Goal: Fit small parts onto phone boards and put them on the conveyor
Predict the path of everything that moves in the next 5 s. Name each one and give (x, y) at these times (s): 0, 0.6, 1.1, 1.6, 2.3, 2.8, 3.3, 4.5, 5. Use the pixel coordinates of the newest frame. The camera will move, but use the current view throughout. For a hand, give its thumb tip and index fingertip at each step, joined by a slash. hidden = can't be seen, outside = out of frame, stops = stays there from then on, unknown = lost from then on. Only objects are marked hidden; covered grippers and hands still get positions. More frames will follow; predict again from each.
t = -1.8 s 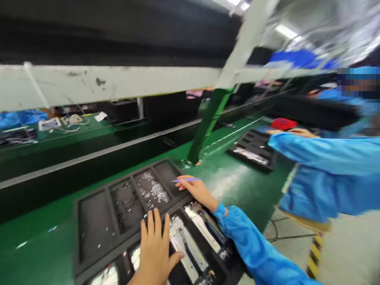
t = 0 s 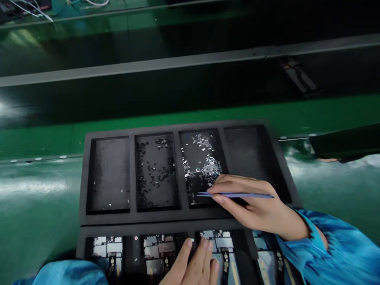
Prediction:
purple tweezers: (236, 196) (235, 197) (230, 183) outside (159, 254) (162, 254) (161, 249) (224, 185) (223, 175)
left hand: (217, 280)/(213, 257) (216, 283)/(214, 259) outside/(217, 260) outside/(215, 272) outside/(167, 269) outside/(167, 268) outside/(167, 270) (166, 276)/(168, 264) unknown
right hand: (215, 194)/(207, 195) (213, 197)/(204, 198) (212, 188)/(210, 194) (268, 282)/(253, 283) (146, 259)/(143, 258) (145, 259)/(144, 254) (144, 258)/(145, 251) (208, 188)/(205, 187) (205, 182)/(205, 185)

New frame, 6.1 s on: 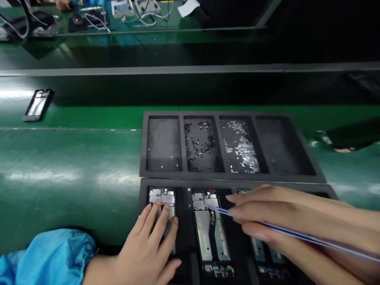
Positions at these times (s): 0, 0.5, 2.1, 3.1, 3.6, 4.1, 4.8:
purple tweezers: (288, 231) (178, 178) outside (364, 199) (353, 186) (336, 166) (235, 151)
black foam tray holding four phones: (239, 234) (239, 234) (239, 234) (226, 232) (220, 235) (236, 223) (236, 223)
left hand: (181, 260)/(179, 221) (175, 255)/(175, 220) (167, 244)/(178, 218) (154, 181)/(142, 157) (158, 184)/(145, 160) (201, 174)/(197, 172) (190, 166)/(188, 174)
right hand: (245, 227)/(225, 217) (165, 181)/(163, 187) outside/(379, 138) (342, 196)/(339, 176) unknown

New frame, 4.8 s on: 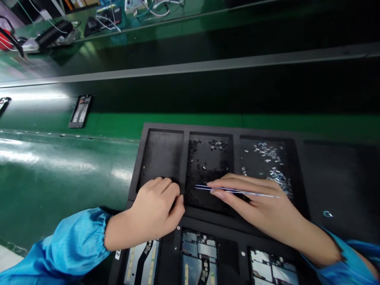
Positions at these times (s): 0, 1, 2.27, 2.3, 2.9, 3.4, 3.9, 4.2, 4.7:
purple tweezers: (237, 191) (265, 248) (322, 204) (310, 195) (231, 181) (232, 181) (236, 180) (230, 180) outside
left hand: (179, 195)/(176, 203) (186, 238)/(179, 231) (181, 258)/(189, 236) (181, 257)/(189, 236) (185, 258)/(188, 231) (183, 256)/(188, 231) (184, 256)/(186, 231) (184, 257)/(186, 232) (186, 261)/(193, 239)
right hand: (214, 189)/(209, 189) (227, 226)/(247, 232) (271, 192)/(261, 205) (263, 187)/(254, 199) (213, 179)/(210, 184) (212, 178)/(210, 184) (215, 176)/(212, 180) (212, 177)/(208, 178) (315, 192)/(297, 205)

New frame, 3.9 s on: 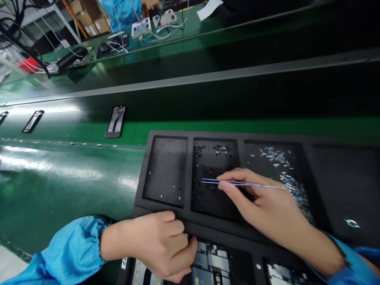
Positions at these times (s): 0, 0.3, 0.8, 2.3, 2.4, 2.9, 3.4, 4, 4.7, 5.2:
purple tweezers: (243, 184) (237, 185) outside hidden hidden (259, 141) (268, 137) (264, 137) hidden outside
left hand: (193, 267)/(194, 239) (193, 268)/(194, 240) (195, 271)/(202, 248) outside/(274, 263) outside/(274, 264) outside/(275, 268) (255, 281)/(277, 268) (257, 279)/(275, 267) outside outside
right hand: (222, 181)/(219, 185) (218, 181)/(215, 183) (321, 192)/(307, 207) unknown

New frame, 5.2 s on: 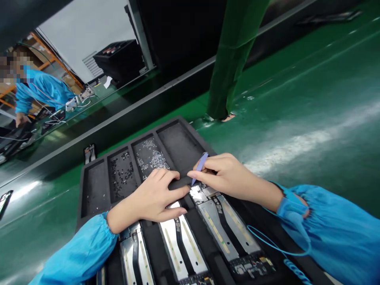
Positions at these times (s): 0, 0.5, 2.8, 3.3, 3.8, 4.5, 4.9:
purple tweezers: (199, 168) (214, 153) hidden hidden hidden (114, 180) (126, 178)
left hand: (188, 213)/(188, 189) (189, 210)/(189, 189) outside outside (79, 238)/(80, 244) (79, 249)/(88, 238) (81, 252)/(91, 236)
right hand: (187, 172)/(207, 183) (198, 155)/(214, 169) unknown

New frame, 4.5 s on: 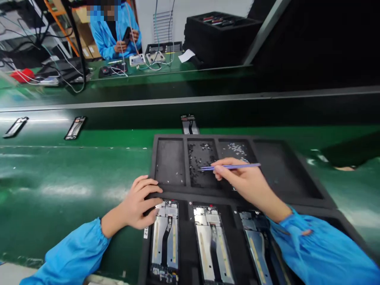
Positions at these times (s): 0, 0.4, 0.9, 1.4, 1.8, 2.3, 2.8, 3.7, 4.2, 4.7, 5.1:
purple tweezers: (230, 167) (226, 169) (222, 171) (224, 171) (224, 172) (222, 175) (182, 204) (194, 200) (197, 199) (194, 200) (242, 198)
left hand: (155, 208)/(164, 203) (153, 211)/(164, 202) (150, 213)/(160, 205) (149, 213)/(159, 206) (149, 212)/(159, 206) (151, 214)/(157, 207) (153, 216)/(157, 207) (152, 215)/(159, 207) (153, 216)/(161, 206) (153, 215)/(161, 205) (153, 214)/(163, 208)
right hand: (215, 165)/(213, 168) (210, 167)/(210, 174) (208, 170)/(208, 174) (209, 171)/(209, 174) (210, 172)/(209, 175) (202, 177)/(202, 182) (171, 203)/(167, 206) (180, 198)/(185, 203) (182, 197)/(189, 204) (181, 198)/(188, 204) (218, 194)/(225, 198)

